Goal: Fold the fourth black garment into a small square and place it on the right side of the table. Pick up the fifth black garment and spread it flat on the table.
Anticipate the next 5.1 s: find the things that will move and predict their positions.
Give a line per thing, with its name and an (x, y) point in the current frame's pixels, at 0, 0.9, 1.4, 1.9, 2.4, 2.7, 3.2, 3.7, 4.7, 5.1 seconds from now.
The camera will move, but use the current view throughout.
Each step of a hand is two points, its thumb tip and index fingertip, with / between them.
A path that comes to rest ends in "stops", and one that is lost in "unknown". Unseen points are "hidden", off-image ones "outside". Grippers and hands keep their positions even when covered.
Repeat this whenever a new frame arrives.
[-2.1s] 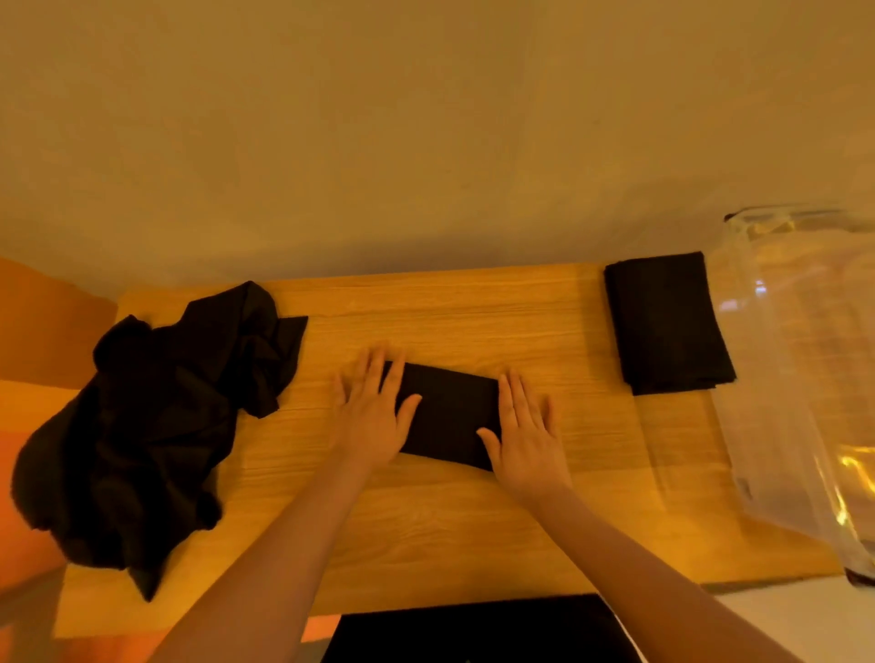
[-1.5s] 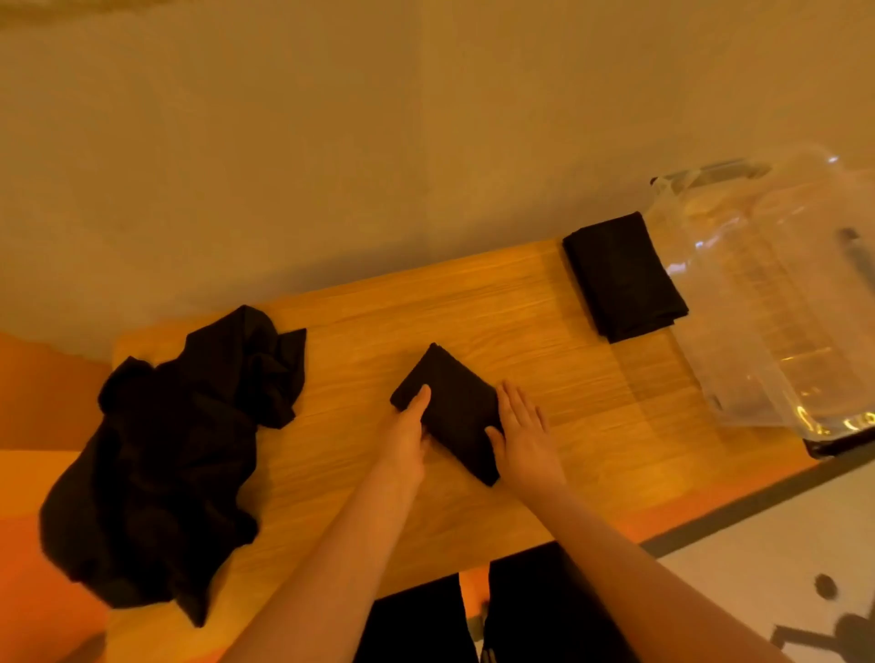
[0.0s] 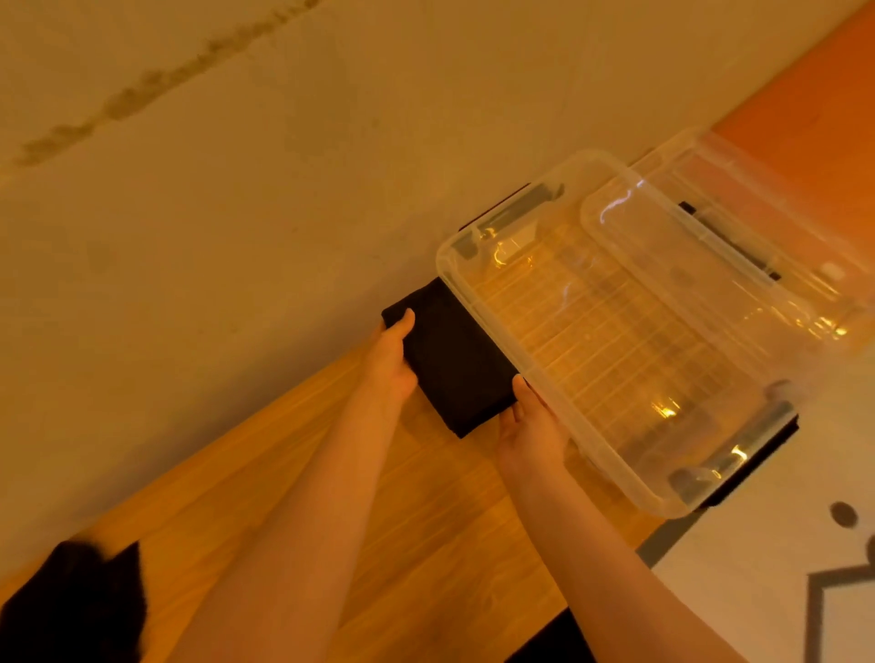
left hand: (418, 311)/(420, 308) (456, 394)/(424, 351) (389, 471)/(350, 424) outside outside outside outside outside unknown
right hand: (507, 378)/(522, 372) (478, 413)/(490, 361) (427, 472)/(435, 394) (201, 651)/(169, 595) outside outside (71, 651)/(65, 651) outside unknown

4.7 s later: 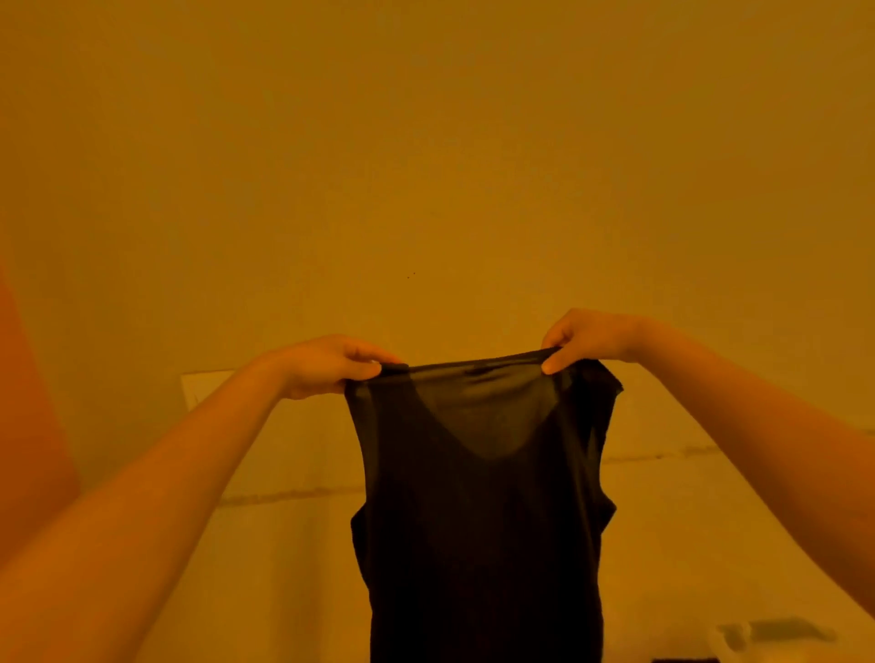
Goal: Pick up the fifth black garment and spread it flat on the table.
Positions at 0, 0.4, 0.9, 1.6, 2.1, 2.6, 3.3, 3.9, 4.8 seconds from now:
black sleeveless V-neck top: (484, 533) (484, 512) (484, 491) (455, 465) (481, 462) (463, 488) outside outside outside
left hand: (380, 371)/(402, 366) (390, 383)/(409, 400) (391, 364)/(379, 381) (369, 281)/(366, 277) (342, 289)/(325, 281) (345, 282)/(349, 284) (311, 400)/(330, 381) outside (358, 593)/(370, 601)
right hand: (541, 374)/(547, 372) (563, 365)/(583, 340) (571, 337)/(597, 314) (587, 283)/(604, 283) (596, 277)/(577, 260) (601, 297)/(589, 285) (735, 384)/(744, 367) outside (636, 566)/(623, 554)

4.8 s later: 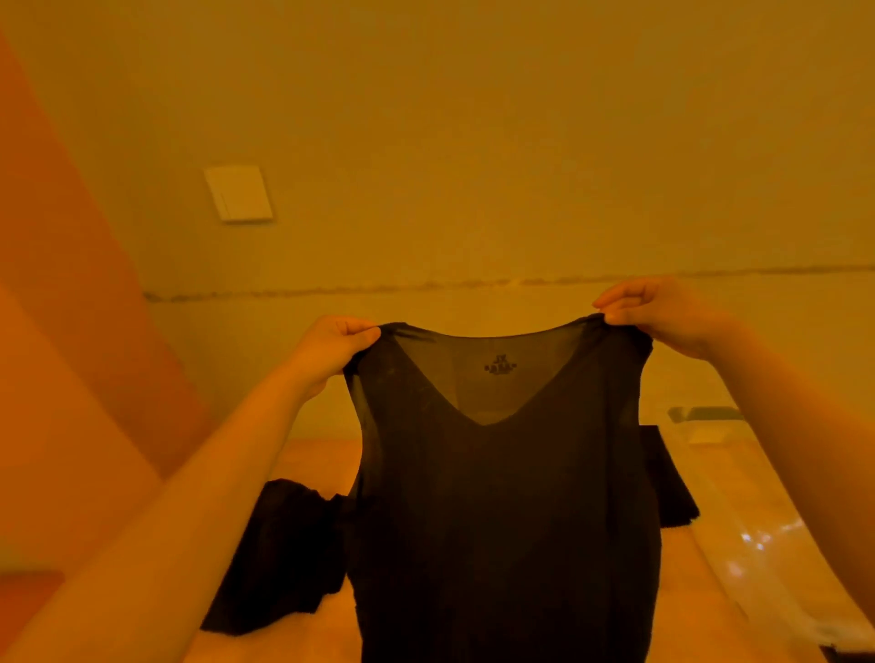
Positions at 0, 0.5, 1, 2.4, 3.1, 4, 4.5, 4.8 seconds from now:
black sleeveless V-neck top: (502, 519) (480, 513) (485, 539) (497, 590) (501, 639) (513, 644) (516, 607) (519, 562)
left hand: (379, 329)/(389, 333) (411, 391)/(413, 396) (451, 489)/(444, 470) outside outside outside outside (395, 596)/(406, 589)
right hand: (607, 321)/(598, 309) (525, 389)/(520, 386) (508, 478)/(509, 452) outside outside outside outside (679, 561)/(662, 572)

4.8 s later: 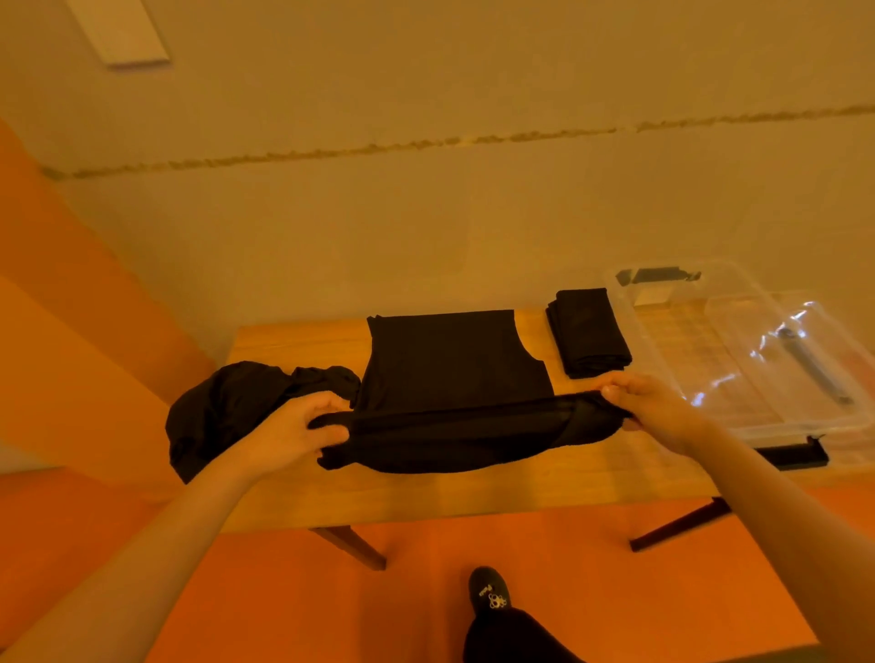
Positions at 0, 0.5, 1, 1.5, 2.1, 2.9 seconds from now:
black sleeveless V-neck top: (458, 399) (453, 389) (457, 375) (461, 384) (454, 379) (452, 387)
left hand: (345, 432)/(354, 425) (341, 397)/(348, 411) (320, 364)/(340, 362) (323, 393)/(332, 394) (300, 387)/(301, 385) (276, 404)/(279, 413)
right hand: (601, 389)/(585, 399) (600, 372)/(586, 379) (618, 364)/(600, 371) (621, 388)/(625, 396) (623, 347)/(624, 362) (679, 361)/(674, 364)

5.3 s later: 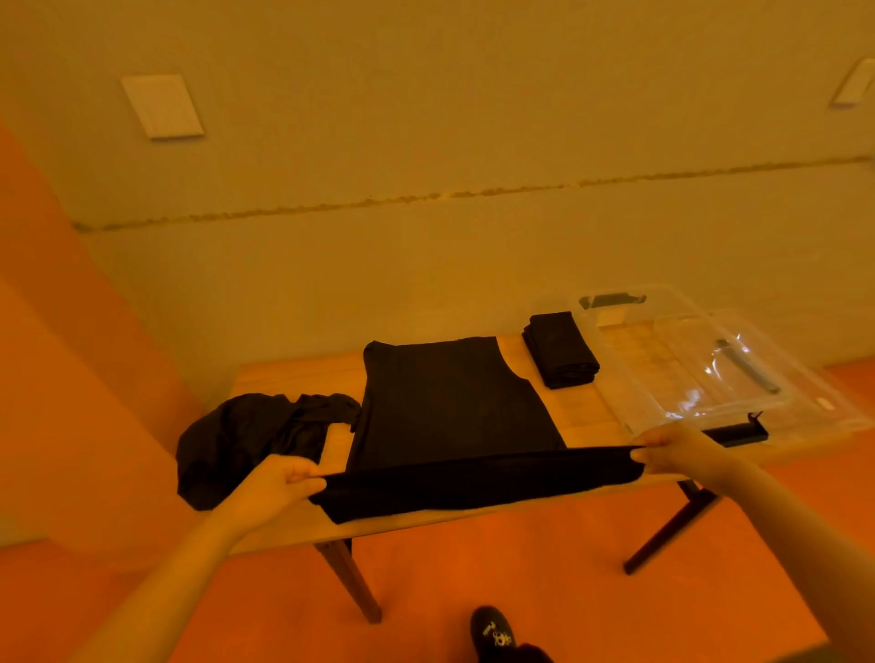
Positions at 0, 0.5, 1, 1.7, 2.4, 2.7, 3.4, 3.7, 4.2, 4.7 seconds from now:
black sleeveless V-neck top: (454, 435) (457, 443) (462, 474) (455, 436) (452, 455) (452, 455) (452, 455) (464, 462) (459, 431) (453, 349)
left hand: (323, 487)/(329, 497) (318, 539)/(318, 560) (326, 536)/(329, 554) (341, 357)/(342, 359) (400, 419)/(384, 416) (406, 424)/(392, 413) (401, 530)/(387, 483) (368, 540)/(381, 500) (361, 436)/(370, 439) (303, 284)/(312, 295)
right hand: (635, 458)/(634, 466) (648, 483)/(646, 492) (656, 485)/(648, 490) (545, 325)/(541, 323) (495, 394)/(503, 388) (480, 396)/(485, 391) (533, 506)/(526, 463) (570, 499)/(540, 473) (573, 417)/(564, 419) (603, 289)/(592, 286)

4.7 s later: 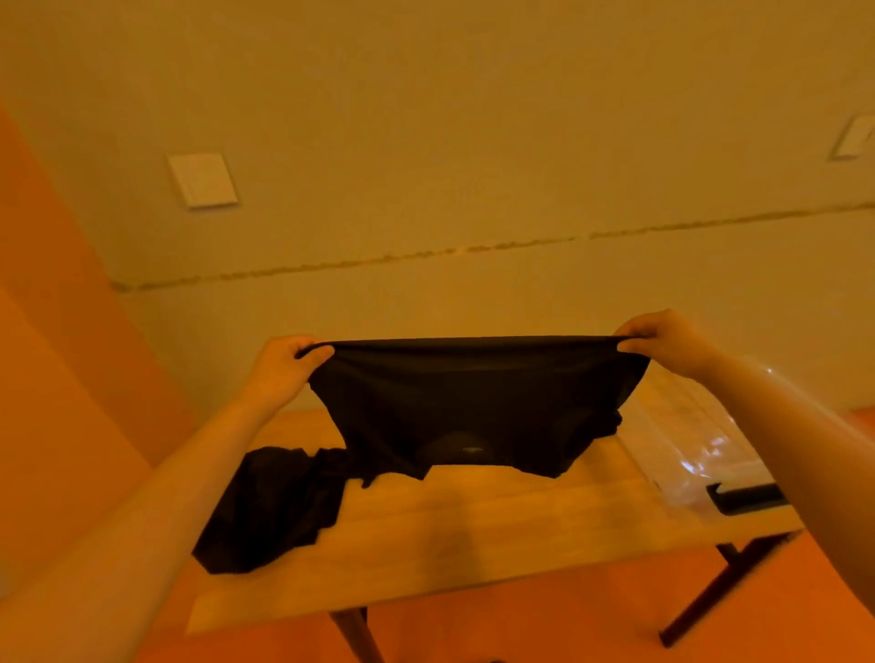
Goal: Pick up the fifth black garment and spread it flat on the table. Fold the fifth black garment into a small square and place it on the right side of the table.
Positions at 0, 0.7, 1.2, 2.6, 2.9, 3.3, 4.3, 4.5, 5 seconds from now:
black sleeveless V-neck top: (472, 403) (465, 469) (460, 487) (474, 482) (474, 482) (478, 499) (470, 456) stops
left hand: (328, 346)/(336, 356) (318, 386)/(326, 387) (362, 401)/(360, 407) (433, 486)/(419, 463) (448, 538)/(434, 505) (409, 608)/(417, 549) (400, 446)/(405, 453) (391, 430)/(386, 440) (432, 459)/(414, 452)
right hand: (622, 346)/(610, 344) (596, 363)/(587, 361) (513, 380)/(513, 385) (516, 461)/(522, 439) (525, 498)/(526, 478) (559, 560)/(549, 531) (544, 428)/(534, 425) (529, 411)/(523, 410) (506, 435)/(508, 423)

